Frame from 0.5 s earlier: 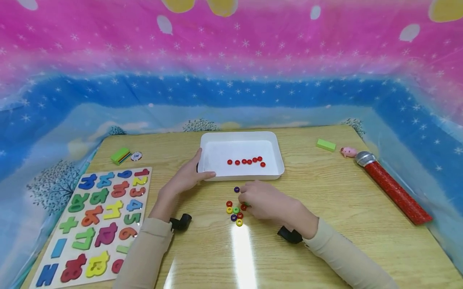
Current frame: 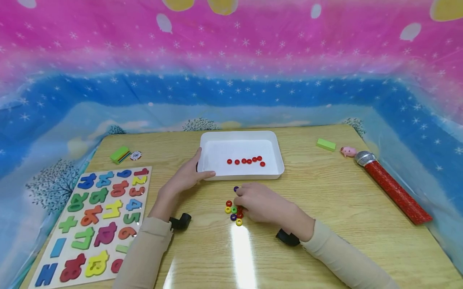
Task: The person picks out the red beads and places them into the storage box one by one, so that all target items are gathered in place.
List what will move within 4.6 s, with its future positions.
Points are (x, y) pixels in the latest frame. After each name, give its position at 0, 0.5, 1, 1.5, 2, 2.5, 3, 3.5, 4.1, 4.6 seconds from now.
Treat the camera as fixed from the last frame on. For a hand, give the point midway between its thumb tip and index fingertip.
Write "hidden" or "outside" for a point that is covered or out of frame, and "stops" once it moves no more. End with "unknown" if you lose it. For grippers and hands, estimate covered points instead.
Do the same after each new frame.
red bead: (239, 209) (241, 193) (256, 162) stops
red bead: (229, 203) (229, 203) (229, 203) (229, 203) (229, 203) (227, 204) (231, 184) (242, 153) stops
right hand: (243, 208) (244, 194) (258, 163) (251, 165) (232, 194) (229, 205) (231, 187) (242, 155) (242, 158) (241, 193)

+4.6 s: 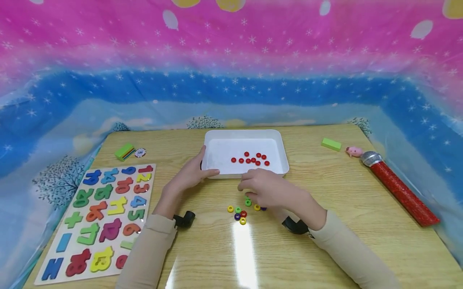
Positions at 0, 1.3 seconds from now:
red bead: (243, 214) (244, 174)
right hand: (245, 192) (244, 178)

